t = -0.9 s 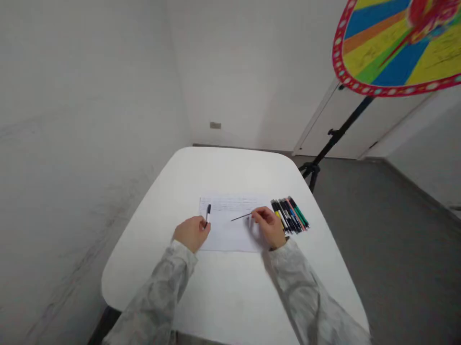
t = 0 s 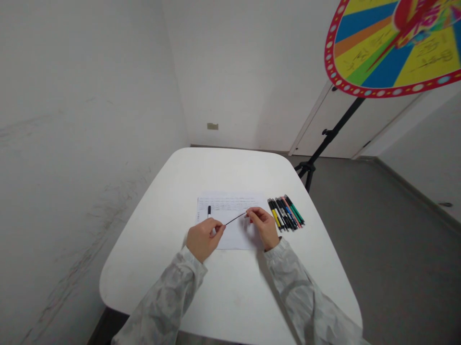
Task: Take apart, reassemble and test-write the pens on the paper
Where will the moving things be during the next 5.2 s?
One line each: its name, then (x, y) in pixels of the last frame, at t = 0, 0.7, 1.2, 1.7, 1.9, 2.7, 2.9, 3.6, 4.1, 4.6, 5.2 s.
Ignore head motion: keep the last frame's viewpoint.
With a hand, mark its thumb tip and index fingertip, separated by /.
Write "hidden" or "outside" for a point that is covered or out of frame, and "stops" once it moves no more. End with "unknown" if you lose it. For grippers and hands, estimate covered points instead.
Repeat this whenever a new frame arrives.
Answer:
thin black ink refill: (236, 218) (226, 219) (225, 221) (225, 221) (225, 221) (225, 219) (227, 218) (227, 216) (227, 219) stops
left hand: (223, 226)/(221, 231) (228, 230)/(224, 235) (198, 211)/(196, 217) (193, 208)/(192, 214) (194, 208)/(193, 214) (226, 220)/(223, 221) (227, 223)/(223, 219) (222, 219)/(224, 218) (220, 222)/(223, 220) stops
right hand: (248, 211)/(248, 213) (238, 223)/(237, 224) (260, 212)/(258, 215) (265, 210)/(262, 212) (264, 211)/(262, 212) (236, 221)/(236, 218) (236, 221)/(236, 218) (243, 218)/(243, 215) (240, 221)/(238, 220) stops

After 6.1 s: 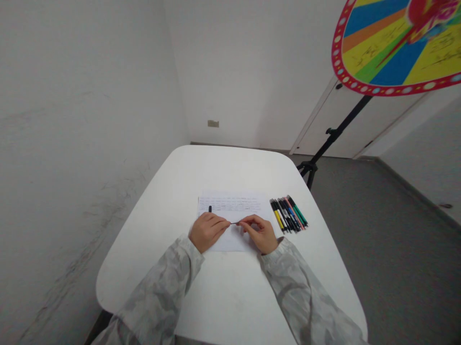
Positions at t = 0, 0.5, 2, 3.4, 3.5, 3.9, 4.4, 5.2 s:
white pen barrel with black grip: (210, 209) (212, 220) (214, 215) (215, 215) (215, 215) (213, 212) (212, 211) (216, 214)
thin black ink refill: (234, 223) (238, 213) (245, 212) (245, 213) (245, 213) (241, 213) (239, 219) (245, 214)
left hand: (227, 227)/(231, 225) (213, 218)/(208, 220) (214, 216)/(213, 214) (214, 217)/(215, 214) (214, 217)/(214, 214) (212, 214)/(211, 211) (211, 213)/(211, 209) (214, 216)/(214, 213)
right hand: (241, 223)/(241, 225) (251, 216)/(251, 218) (259, 214)/(259, 217) (260, 213)/(259, 215) (260, 212)/(259, 215) (256, 217)/(255, 220) (254, 220)/(253, 222) (261, 215)/(260, 216)

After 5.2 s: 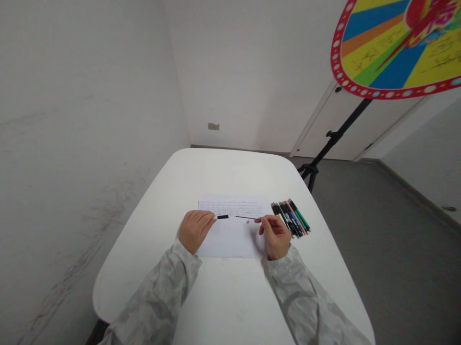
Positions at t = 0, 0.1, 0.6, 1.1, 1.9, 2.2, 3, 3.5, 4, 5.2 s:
white pen barrel with black grip: (217, 218) (217, 217) (221, 222) (228, 227) stops
left hand: (214, 220)/(214, 217) (214, 220)/(215, 217) (219, 223)/(219, 221) (225, 228)/(226, 226) stops
right hand: (263, 219)/(262, 220) (262, 219)/(261, 221) (254, 223)/(253, 225) (247, 226)/(245, 229) stops

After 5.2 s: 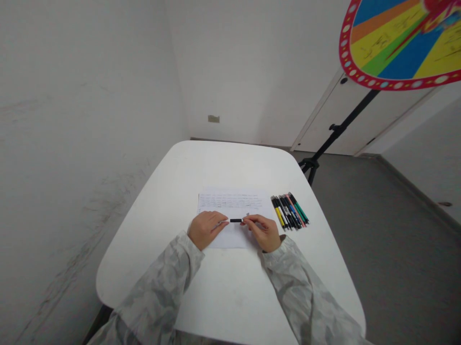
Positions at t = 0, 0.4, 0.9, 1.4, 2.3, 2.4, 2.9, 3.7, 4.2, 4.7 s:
right hand: (246, 220)/(243, 221) (243, 222)/(242, 220) (250, 215)/(252, 207) (248, 218)/(247, 215) (244, 222)/(243, 219) (244, 222)/(243, 220) (246, 221)/(247, 228) (246, 222)/(250, 232) (245, 222)/(252, 233) (240, 224)/(236, 220)

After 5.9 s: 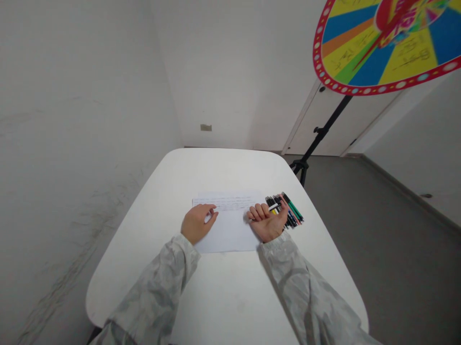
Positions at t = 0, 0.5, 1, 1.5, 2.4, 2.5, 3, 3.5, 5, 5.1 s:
left hand: (216, 214)/(216, 209) (217, 215)/(217, 211) (217, 215)/(217, 212) (218, 215)/(218, 212) (241, 238)/(241, 228) (247, 245)/(248, 232) (245, 251)/(247, 234) (244, 251)/(247, 234) unknown
right hand: (281, 201)/(271, 217) (282, 200)/(271, 217) (281, 199)/(272, 217) (281, 199)/(271, 217) (272, 191)/(262, 202) (263, 195)/(253, 202) (258, 202)/(256, 206) (256, 203)/(257, 208) stops

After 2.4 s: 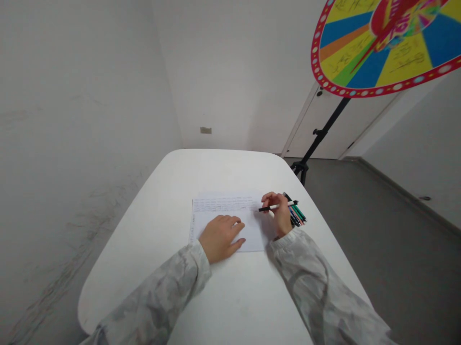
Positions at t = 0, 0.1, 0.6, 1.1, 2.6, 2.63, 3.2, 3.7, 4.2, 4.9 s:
left hand: (243, 239)/(244, 229) (250, 246)/(251, 233) (247, 252)/(249, 235) (247, 252)/(249, 235) unknown
right hand: (275, 190)/(264, 202) (266, 194)/(255, 202) (260, 202)/(258, 206) (258, 203)/(259, 209) (260, 203)/(261, 210) (261, 203)/(261, 209) (262, 203)/(261, 209) (263, 204)/(262, 208) (263, 204)/(263, 208) (268, 215)/(269, 198)

